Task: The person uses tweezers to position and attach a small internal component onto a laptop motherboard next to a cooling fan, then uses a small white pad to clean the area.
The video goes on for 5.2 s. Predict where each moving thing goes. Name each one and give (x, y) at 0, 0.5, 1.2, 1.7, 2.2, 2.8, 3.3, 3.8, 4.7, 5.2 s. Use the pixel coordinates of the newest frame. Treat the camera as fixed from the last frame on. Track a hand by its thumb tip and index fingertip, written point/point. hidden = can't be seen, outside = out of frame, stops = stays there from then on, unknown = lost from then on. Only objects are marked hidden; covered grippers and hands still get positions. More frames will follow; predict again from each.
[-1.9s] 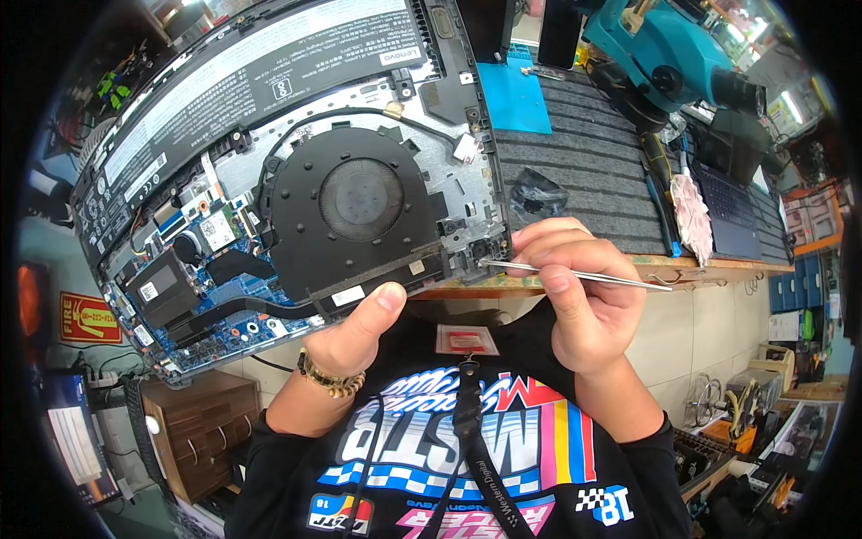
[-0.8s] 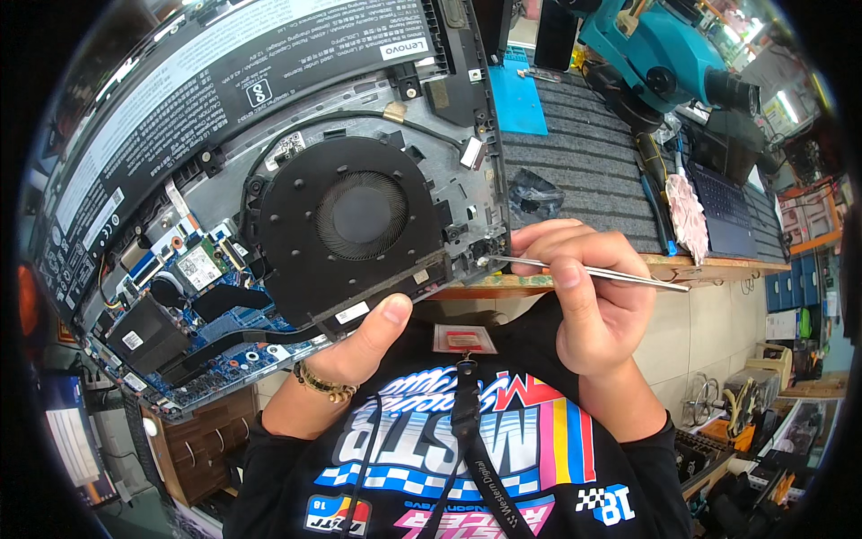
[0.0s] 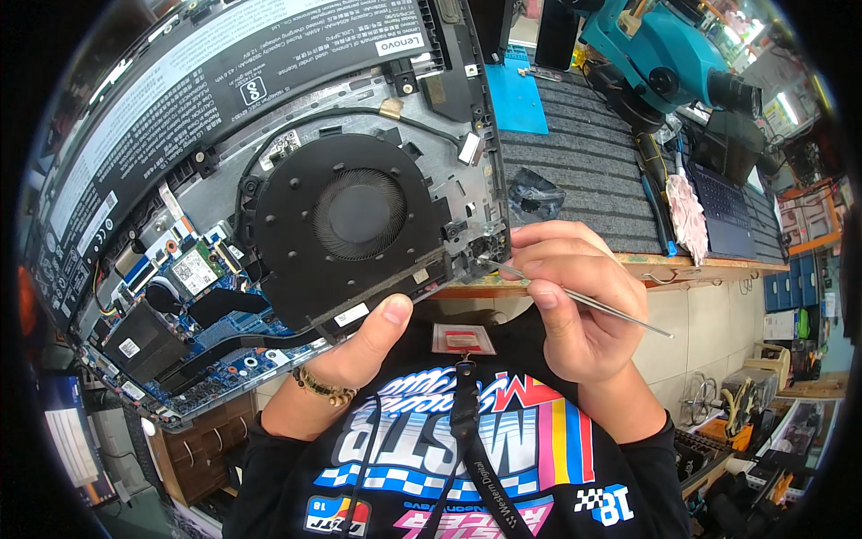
opened Lenovo laptop chassis: (267, 205) (264, 207) (257, 206) (252, 201) (260, 187) (283, 188) (259, 201) (206, 234) (218, 236) (224, 238)
metal tweezers: (580, 298) (587, 289) (593, 290) (600, 293) (621, 292) (646, 286) (655, 273) (526, 254) (428, 218) (433, 216)
left hand: (396, 301)/(374, 231) (388, 301)/(363, 229) (387, 294)/(365, 218) (371, 296)/(348, 220) (361, 293)/(340, 214) (351, 281)/(359, 198) (289, 303)/(298, 217) (253, 361)/(221, 286) (272, 318)/(250, 263) (286, 323)/(266, 266)
right hand: (519, 280)/(526, 271) (529, 270)/(533, 265) (531, 273)/(535, 264) (542, 273)/(546, 268) (593, 282)/(577, 265) (632, 280)/(618, 256) (640, 261)/(638, 243) (490, 235)/(488, 214) (427, 207)/(411, 200) (431, 210)/(419, 196)

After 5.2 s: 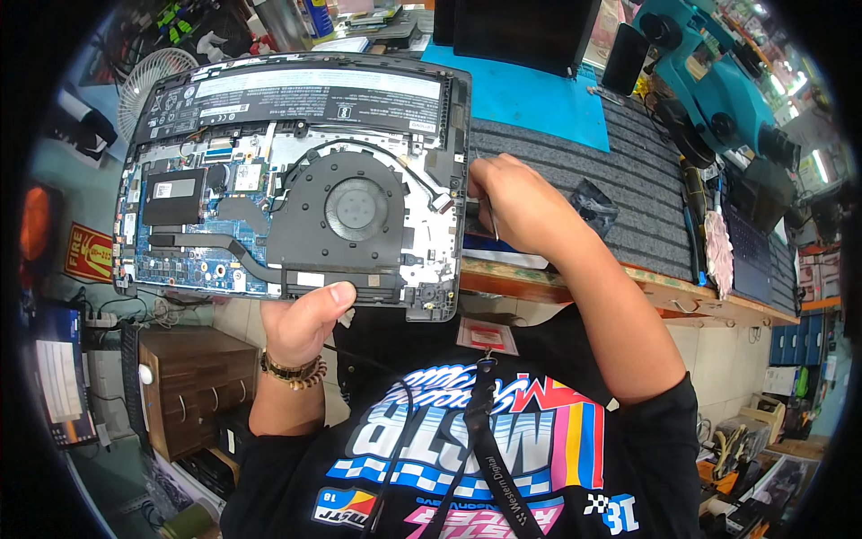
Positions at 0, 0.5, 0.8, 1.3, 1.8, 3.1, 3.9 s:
opened Lenovo laptop chassis: (288, 183) (290, 191) (278, 226) (278, 258) (289, 242) (477, 130) (467, 143)
metal tweezers: (492, 212) (487, 205) (487, 207) (635, 194) (653, 201) (665, 216) (633, 233)
thin flat metal blade: (471, 201) (465, 197) (464, 195) (611, 171) (638, 177) (647, 189) (641, 185)
left hand: (337, 285)/(326, 222) (329, 293)/(311, 220) (323, 320)/(297, 260) (324, 339)/(303, 292) (324, 327)/(304, 272) (522, 172)/(538, 174) (495, 184)/(509, 194)
right hand: (491, 205)/(481, 189) (491, 199)/(479, 187) (490, 199)/(480, 189) (625, 190)/(629, 177) (649, 190)/(655, 180) (656, 204)/(664, 197) (602, 239)/(631, 212)

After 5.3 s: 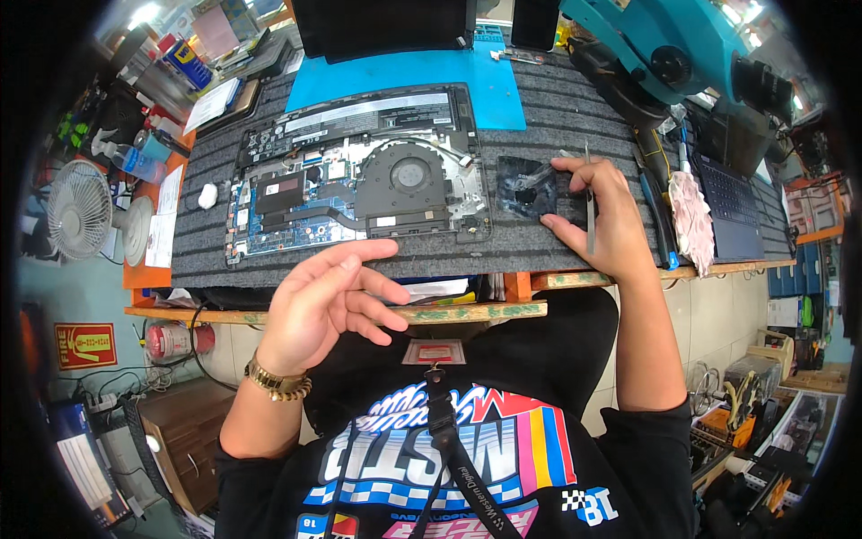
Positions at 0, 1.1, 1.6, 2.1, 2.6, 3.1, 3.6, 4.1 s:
metal tweezers: (590, 209) (681, 290) (704, 277) (693, 264) (696, 262) (698, 255) (700, 253) (714, 275)
thin flat metal blade: (571, 156) (588, 176) stops
left hand: (344, 255)/(389, 247) (577, 284)/(563, 286) (667, 204)/(652, 205) (664, 204)/(658, 208) (675, 221)/(672, 232) (674, 216)/(669, 230) (674, 215)/(670, 228) (560, 355)/(552, 335)
right hand: (552, 218)/(579, 189) (676, 285)/(677, 264) (697, 251)/(704, 243) (681, 240)/(690, 233) (686, 249)/(691, 245) (694, 242)/(694, 232) (700, 249)/(692, 233) (709, 263)/(707, 239)

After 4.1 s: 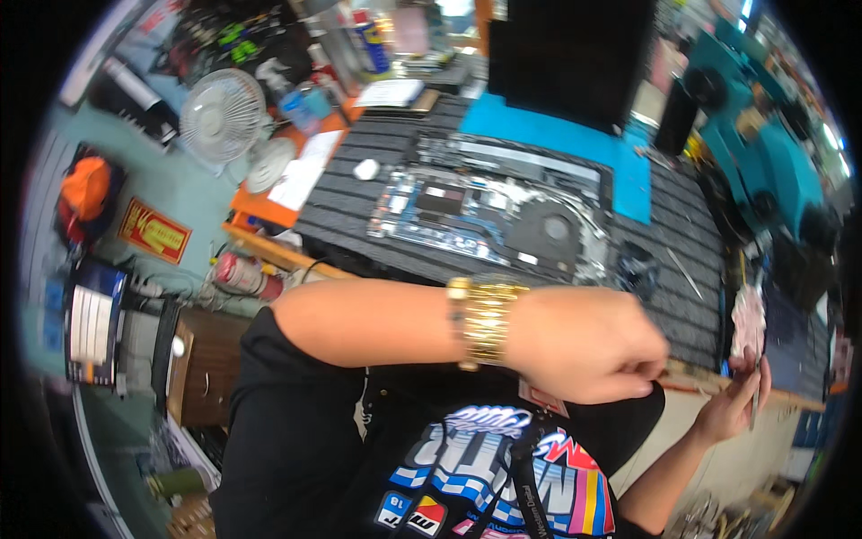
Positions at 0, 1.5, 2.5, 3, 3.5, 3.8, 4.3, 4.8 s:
metal tweezers: (756, 391) (709, 328) (657, 329) stops
small black vape device: (333, 97) (508, 413) (513, 426) (516, 433) (508, 449) (511, 440) (513, 447) (531, 439)
left hand: (636, 396)/(633, 380) (517, 395)/(545, 385) (547, 449)/(591, 436) (492, 459)/(539, 461) (484, 450)/(525, 457) (497, 441)/(536, 452) (485, 449)/(519, 457) (502, 434)/(524, 452)
right hand: (755, 379)/(761, 357) (696, 313)/(702, 302) (652, 319)/(655, 304) stops

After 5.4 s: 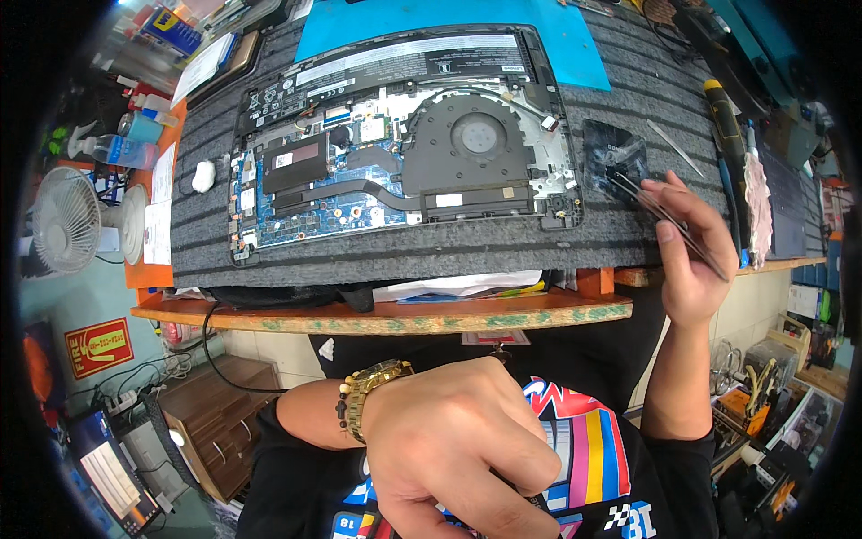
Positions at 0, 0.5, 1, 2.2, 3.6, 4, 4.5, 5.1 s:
metal tweezers: (673, 228) (681, 227) (652, 247) (640, 250) (642, 255) (641, 255) (636, 253) (655, 252)
small black vape device: (533, 509) (532, 507) (530, 507) (528, 504) hidden (512, 505) (512, 507) (516, 511)
right hand: (660, 223)/(663, 195) (670, 226)/(695, 207) (630, 239)/(666, 227) (615, 243)/(647, 231) (610, 235)/(637, 226) (609, 236)/(634, 227) (607, 237)/(631, 228) (629, 241)/(658, 229)

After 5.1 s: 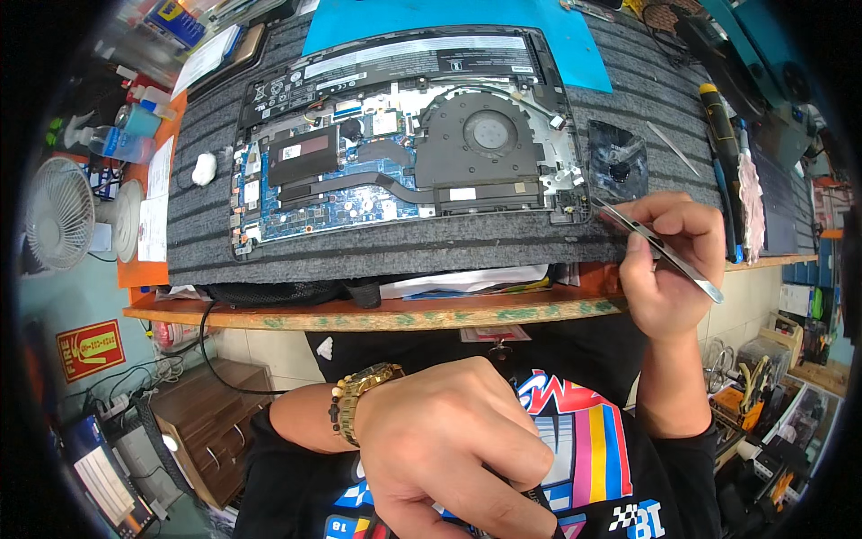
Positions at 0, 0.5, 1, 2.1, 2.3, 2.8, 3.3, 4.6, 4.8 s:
metal tweezers: (657, 245) (680, 236) (676, 220) (681, 221) (681, 224) (759, 280) (756, 270) (777, 281) (774, 286)
small black vape device: (533, 504) (342, 389) (124, 167) (144, 123) (147, 129) stops
left hand: outside/(525, 527) (344, 412)/(381, 348) (135, 136)/(154, 126) (181, 115)/(171, 122) (161, 145)/(144, 154) (346, 283)/(326, 248) (729, 226)/(718, 214) (746, 216)/(733, 230) (684, 379)/(650, 370)
right hand: (631, 236)/(659, 223) (673, 229)/(691, 220) (666, 215)/(681, 203) (668, 213)/(685, 202) (670, 214)/(683, 204) (750, 259)/(761, 258) (751, 246)/(758, 242) (778, 288)/(777, 274) (780, 295)/(776, 279)

